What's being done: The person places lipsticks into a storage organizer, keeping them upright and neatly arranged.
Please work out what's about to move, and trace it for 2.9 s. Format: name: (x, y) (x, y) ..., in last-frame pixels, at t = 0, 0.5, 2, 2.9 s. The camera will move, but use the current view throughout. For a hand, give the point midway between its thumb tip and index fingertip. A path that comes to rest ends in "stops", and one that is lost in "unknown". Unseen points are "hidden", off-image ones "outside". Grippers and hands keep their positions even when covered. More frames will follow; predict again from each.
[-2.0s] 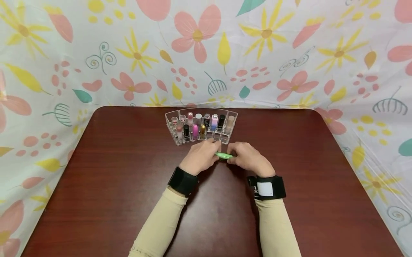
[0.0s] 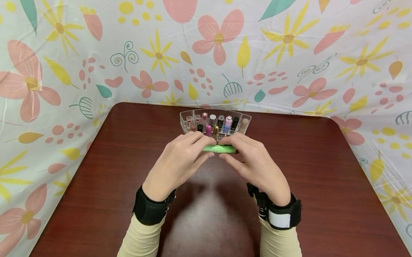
green lipstick tube: (219, 149) (211, 152) (217, 151) (226, 128)
left hand: (220, 150) (218, 153) (229, 148) (214, 165)
right hand: (225, 152) (218, 156) (223, 141) (232, 123)

